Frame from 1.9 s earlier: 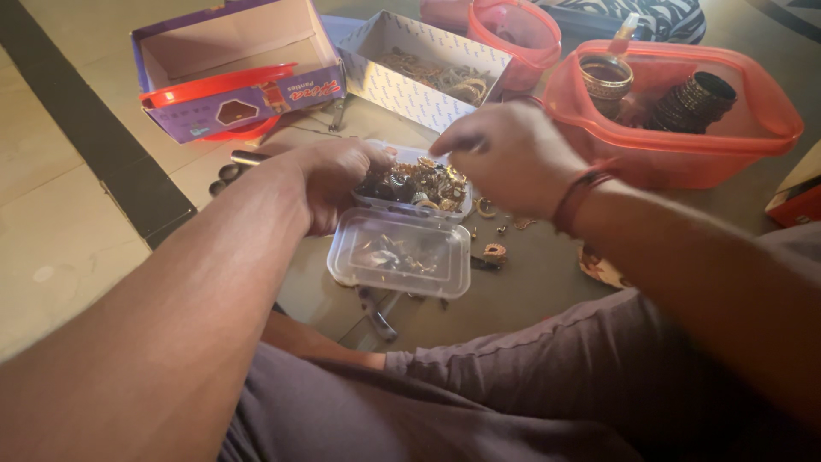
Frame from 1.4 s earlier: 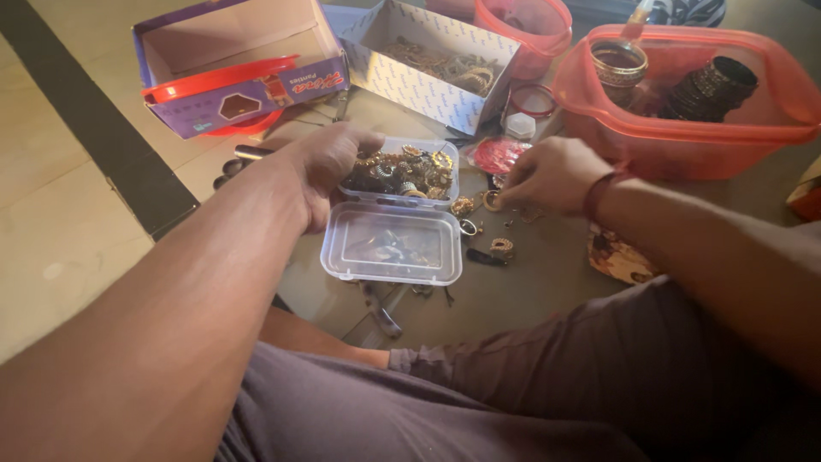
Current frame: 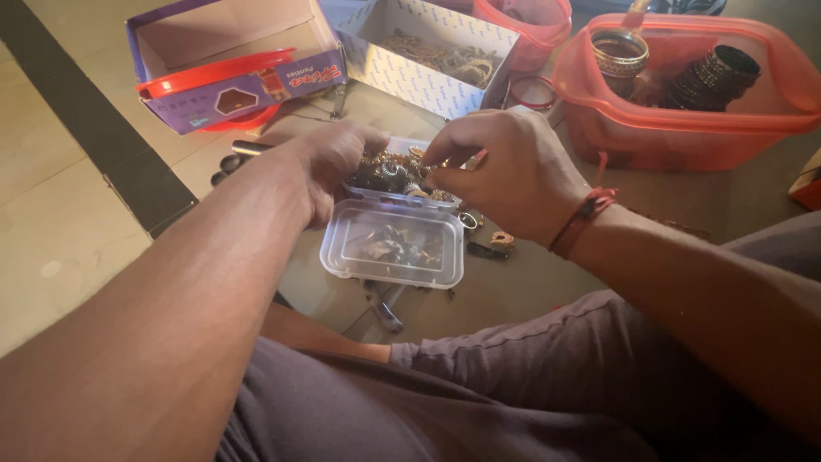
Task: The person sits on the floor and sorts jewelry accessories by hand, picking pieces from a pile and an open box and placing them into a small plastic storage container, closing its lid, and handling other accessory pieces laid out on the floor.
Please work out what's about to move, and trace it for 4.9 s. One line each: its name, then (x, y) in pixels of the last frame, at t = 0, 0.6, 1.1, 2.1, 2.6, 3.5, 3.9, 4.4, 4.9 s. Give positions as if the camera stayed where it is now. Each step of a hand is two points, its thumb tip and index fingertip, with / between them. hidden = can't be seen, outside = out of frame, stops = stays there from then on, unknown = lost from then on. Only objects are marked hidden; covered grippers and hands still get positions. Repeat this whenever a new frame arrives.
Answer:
small gold earring: hidden hidden (524, 191) (525, 161) (530, 143) (412, 142) hidden hidden hidden
left hand: (387, 140)/(410, 168) (389, 137)/(412, 166) (391, 136)/(406, 167) (387, 135)/(402, 164) (386, 137)/(408, 164) (384, 119)/(412, 161) (386, 125)/(405, 160) stops
right hand: (436, 177)/(437, 164) (461, 161)/(450, 147) (523, 219)/(542, 209) (543, 159)/(525, 158) (546, 120)/(533, 129) (420, 130)/(403, 126) (547, 138)/(529, 134) (534, 190)/(537, 179) (520, 192)/(527, 181)

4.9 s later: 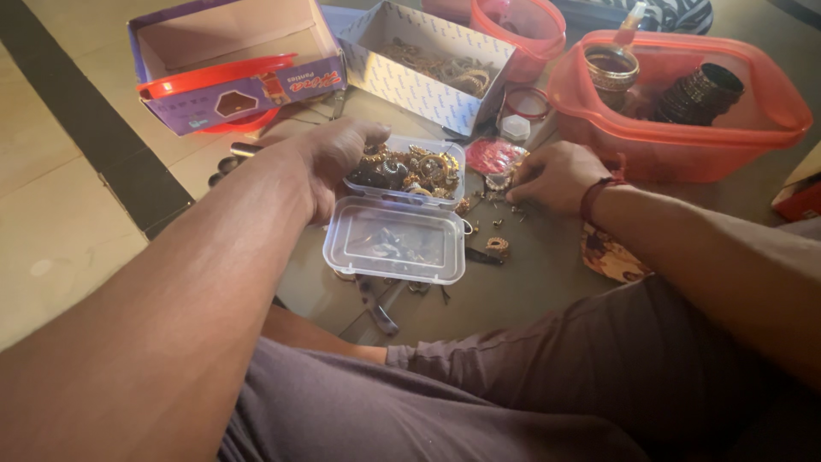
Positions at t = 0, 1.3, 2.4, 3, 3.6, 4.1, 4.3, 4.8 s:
tiny metal stud: (509, 198) (448, 131) (462, 160) hidden hidden hidden hidden hidden
round pearl-edged gold earring: (498, 181) (498, 181) (498, 181) (498, 181) (490, 172) (493, 155) (489, 155) (499, 152)
left hand: (389, 130)/(405, 164) (386, 124)/(403, 160) (373, 113)/(399, 157) (370, 111)/(396, 149) (369, 112)/(396, 151) (366, 114)/(393, 153) (367, 112)/(392, 150) (370, 110)/(398, 148)
right hand: (516, 199)/(523, 187) (460, 129)/(462, 142) (466, 158)/(466, 148) (523, 124)/(524, 131) (490, 184)/(506, 169) (504, 156)/(501, 148) (503, 152)/(486, 142) (513, 151)/(495, 140)

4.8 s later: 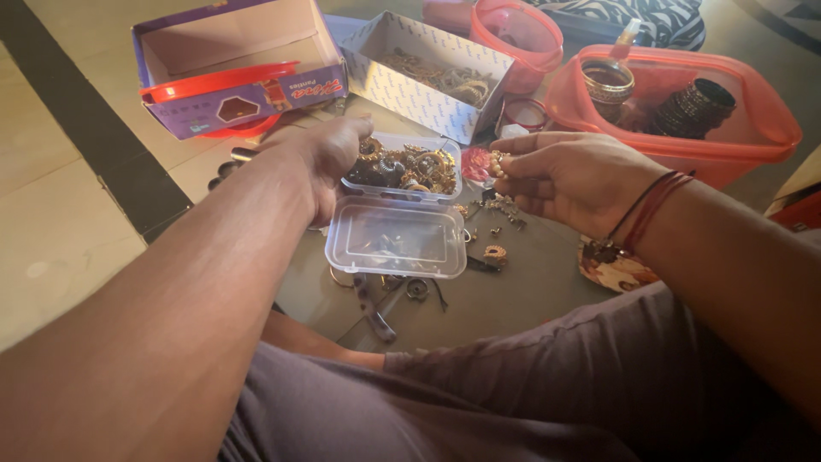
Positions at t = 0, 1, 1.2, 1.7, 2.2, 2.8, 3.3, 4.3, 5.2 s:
round pearl-edged gold earring: (498, 164) (400, 137) (405, 146) hidden hidden hidden hidden hidden hidden
beaded cluster earring: (498, 204) (498, 204) (498, 204) (498, 204) (498, 204) (501, 205) (521, 185) (413, 155) hidden
left hand: (372, 122)/(398, 159) (377, 118)/(392, 148) (377, 118)/(398, 150) (394, 123)/(410, 159) (415, 148)/(419, 170) (398, 135)/(401, 159) (393, 135)/(395, 166) (376, 103)/(402, 150) (371, 101)/(396, 142)
right hand: (511, 163)/(494, 152) (411, 132)/(395, 112) (415, 137)/(406, 125) (419, 159)/(419, 145) (422, 151)/(418, 135) (504, 215)/(511, 198) (535, 182)/(528, 183) (413, 154)/(406, 151) (466, 124)/(457, 116)

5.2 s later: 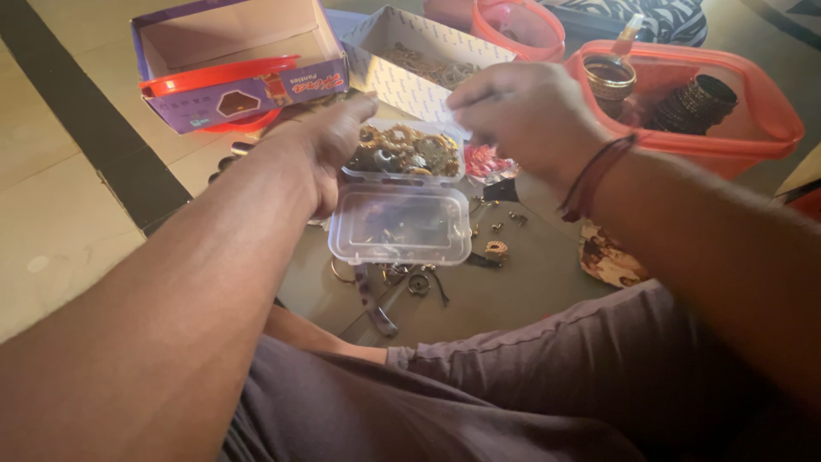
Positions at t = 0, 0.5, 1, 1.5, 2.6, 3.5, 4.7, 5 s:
small clear plastic jewelry box with hinged lid: (402, 185) (388, 169) (389, 171) (393, 169) (398, 171) (405, 181) stops
ornate gold earring: hidden (470, 210) (499, 140) (466, 111) (433, 107) (368, 130) (376, 134) (381, 132)
left hand: (375, 96)/(400, 138) (344, 102)/(361, 121) (341, 93)/(365, 120) (347, 93)/(366, 116) (350, 86)/(355, 112) (360, 81)/(411, 130) (361, 81)/(414, 136) (364, 83)/(418, 136)
right hand: (471, 120)/(462, 112) (473, 212)/(469, 194) (510, 134)/(495, 134) (477, 101)/(466, 94) (443, 107)/(442, 111) (379, 144)/(399, 128) (391, 142)/(391, 125) (398, 137)/(398, 118)

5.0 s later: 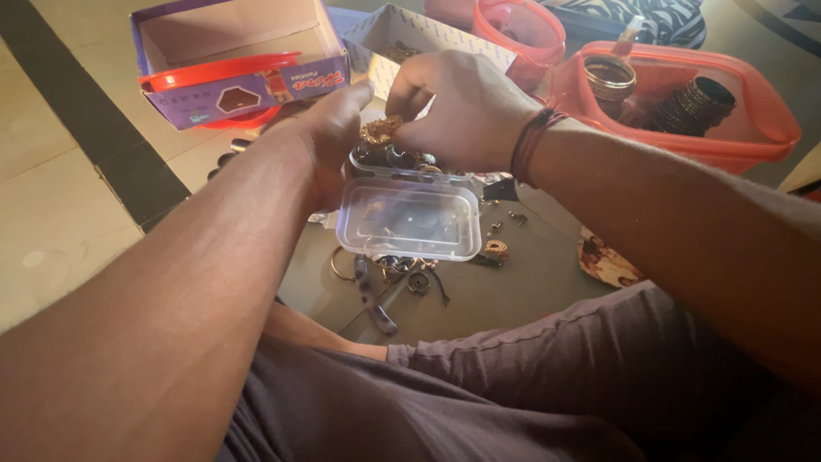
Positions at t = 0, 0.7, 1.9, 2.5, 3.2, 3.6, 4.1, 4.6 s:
small clear plastic jewelry box with hinged lid: (409, 178) (407, 180) (409, 184) (408, 183) (415, 186) (450, 188) (465, 188) (465, 201)
left hand: (364, 80)/(418, 135) (358, 73)/(417, 132) (364, 79)/(413, 133) (374, 81)/(420, 133) (404, 131)/(422, 148) (437, 128)/(456, 147) (440, 172)/(417, 161) (443, 142)/(415, 134)
right hand: (398, 135)/(398, 116) (380, 142)/(395, 123) (396, 138)/(393, 133) (382, 139)/(383, 126) (505, 156)/(506, 160) (498, 135)/(460, 149) (510, 142)/(484, 155) (510, 143)/(484, 163)

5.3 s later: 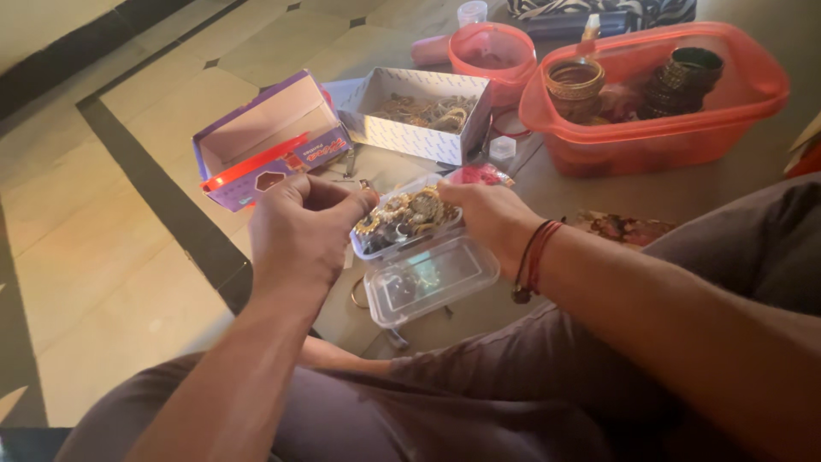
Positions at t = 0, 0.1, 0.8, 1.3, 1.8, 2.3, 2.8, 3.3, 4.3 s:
small clear plastic jewelry box with hinged lid: (418, 244) (410, 250) (401, 259) (395, 263) (390, 267) (383, 271) (385, 268) stops
left hand: (370, 196)/(351, 210) (372, 205)/(355, 218) (350, 205)/(334, 224) (347, 216)/(341, 227) (348, 234)/(327, 245) (316, 239)/(311, 240) (336, 248)/(324, 249) (318, 221)/(313, 228) (299, 223)/(293, 237)
right hand: (440, 179)/(437, 206) (432, 186)/(428, 212) (415, 194)/(416, 225) (408, 197)/(407, 228) (405, 202)/(397, 224) (400, 207)/(399, 232) (402, 205)/(399, 229) stops

